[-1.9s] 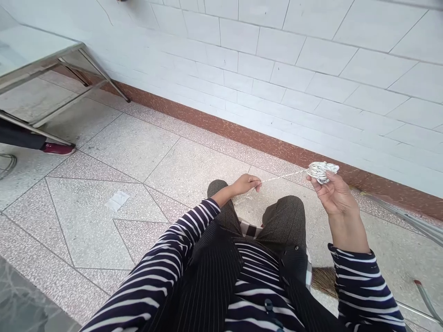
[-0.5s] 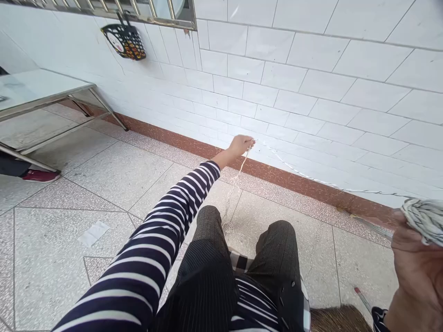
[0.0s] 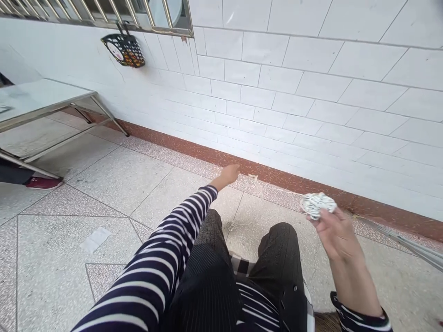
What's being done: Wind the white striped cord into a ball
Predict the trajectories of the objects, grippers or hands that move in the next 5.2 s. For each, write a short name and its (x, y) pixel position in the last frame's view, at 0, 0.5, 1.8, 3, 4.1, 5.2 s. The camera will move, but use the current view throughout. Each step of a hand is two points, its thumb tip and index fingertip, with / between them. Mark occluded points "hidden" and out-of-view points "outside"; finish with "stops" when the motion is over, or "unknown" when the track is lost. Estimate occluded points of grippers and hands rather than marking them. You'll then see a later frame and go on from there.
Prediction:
white striped cord ball: (318, 205) (278, 197) (290, 191) (288, 206) (289, 198) (284, 193)
left hand: (243, 173)/(246, 172) (279, 210)/(278, 217) (266, 222)/(264, 228) (252, 210)/(254, 210) (253, 213)/(252, 220) (267, 222)/(269, 228)
right hand: (315, 208)/(316, 201) (275, 197)/(276, 189) (283, 195)/(294, 190) (289, 211)/(289, 197) (287, 201)/(289, 199) (278, 197)/(286, 189)

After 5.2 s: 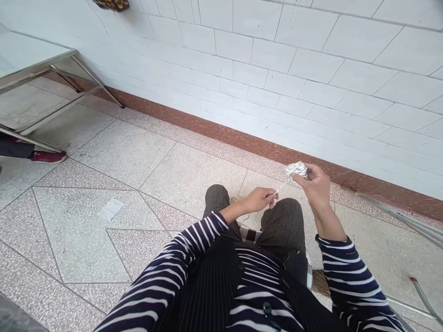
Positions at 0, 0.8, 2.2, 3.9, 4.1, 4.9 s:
white striped cord ball: (296, 170) (266, 195) (314, 178) (347, 173) outside (372, 161)
left hand: (275, 197)/(277, 203) (269, 185)/(265, 190) (252, 179)/(255, 179) (231, 171)/(233, 171) (236, 171)/(236, 170) (280, 176)/(279, 182)
right hand: (291, 173)/(299, 165) (268, 202)/(264, 192) (313, 183)/(315, 178) unknown

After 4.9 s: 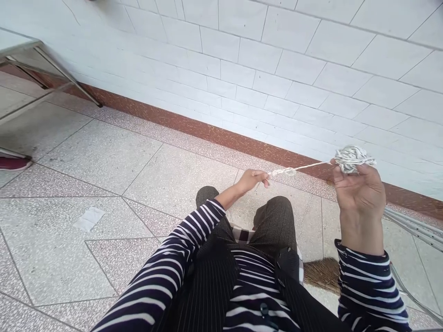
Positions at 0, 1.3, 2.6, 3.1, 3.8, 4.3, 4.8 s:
white striped cord ball: (354, 159) (354, 146) (259, 193) (277, 177) (259, 204) (265, 205) (275, 179)
left hand: (270, 176)/(270, 182) (257, 189)/(254, 197) (264, 180)/(260, 187) (262, 191)/(262, 198) (258, 193)/(257, 198) (252, 183)/(248, 190) (263, 207)/(256, 214)
right hand: (352, 165)/(357, 163) (350, 153)/(355, 150) (259, 200)/(259, 191) (277, 180)/(279, 177) (263, 209)/(259, 201) (269, 210)/(265, 197) (271, 185)/(278, 176)

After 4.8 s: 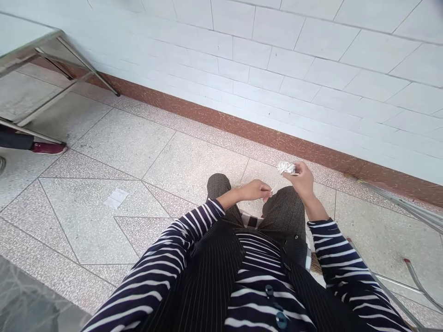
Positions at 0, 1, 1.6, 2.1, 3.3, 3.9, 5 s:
white striped cord ball: (287, 168) (300, 167) (299, 163) (299, 156) (297, 170) (312, 171) (281, 188)
left hand: (272, 196)/(265, 202) (270, 194)/(268, 198) (257, 184)/(257, 187) (281, 183)/(277, 190) (270, 187)/(268, 193) (256, 177)/(256, 181) (273, 183)/(271, 189)
right hand: (282, 174)/(290, 166) (301, 171)/(299, 167) (300, 168)/(302, 163) (297, 162)/(304, 152) (297, 179)/(300, 163) (308, 180)/(313, 164) (284, 198)/(281, 180)

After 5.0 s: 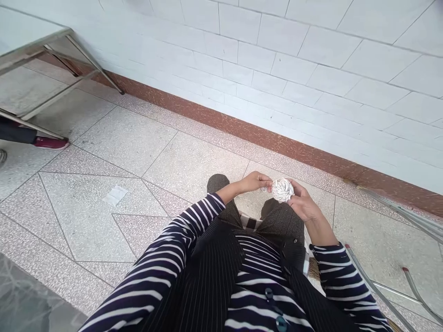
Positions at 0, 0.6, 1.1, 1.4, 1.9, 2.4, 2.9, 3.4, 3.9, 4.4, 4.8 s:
white striped cord ball: (282, 190) (300, 180) (331, 189) (398, 191) (441, 172) (319, 155) (360, 148) (323, 151) (345, 148) (298, 162) (312, 158)
left hand: (274, 185)/(271, 190) (262, 185)/(260, 191) (240, 158)/(240, 163) (229, 159)/(229, 163) (222, 158)/(221, 161) (294, 176)/(299, 167) (261, 182)/(262, 183) (281, 185)/(280, 195) (254, 196)/(250, 202) (289, 166)/(292, 156) (276, 197)/(270, 206)
right hand: (284, 200)/(282, 182) (301, 187)/(302, 177) (339, 191)/(328, 176) (414, 201)/(407, 181) outside (319, 166)/(321, 153) (353, 159)/(364, 149) (322, 158)/(328, 150) (343, 157)/(353, 150) (299, 168)/(302, 155) (306, 165)/(315, 153)

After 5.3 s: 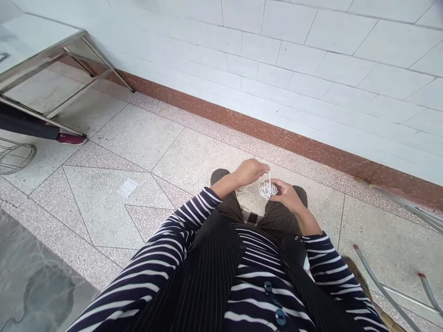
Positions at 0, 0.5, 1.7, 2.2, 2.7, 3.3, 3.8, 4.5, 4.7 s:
white striped cord ball: (267, 189) (282, 188) (326, 185) (317, 193) (327, 199) (356, 176) (440, 188) (329, 155) (402, 148)
left hand: (266, 172)/(263, 179) (266, 188)/(267, 191) (250, 170)/(250, 172) (273, 171)/(270, 179) (278, 171)/(280, 170) (253, 170)/(251, 180) (225, 145)/(228, 150) (283, 182)/(278, 191) (254, 179)/(252, 185)
right hand: (268, 196)/(266, 183) (281, 195)/(281, 179) (327, 195)/(332, 184) (312, 206)/(314, 183) (322, 209)/(327, 184) (353, 183)/(358, 178) (427, 195)/(441, 192) (328, 153)/(330, 147) (388, 161)/(406, 150)

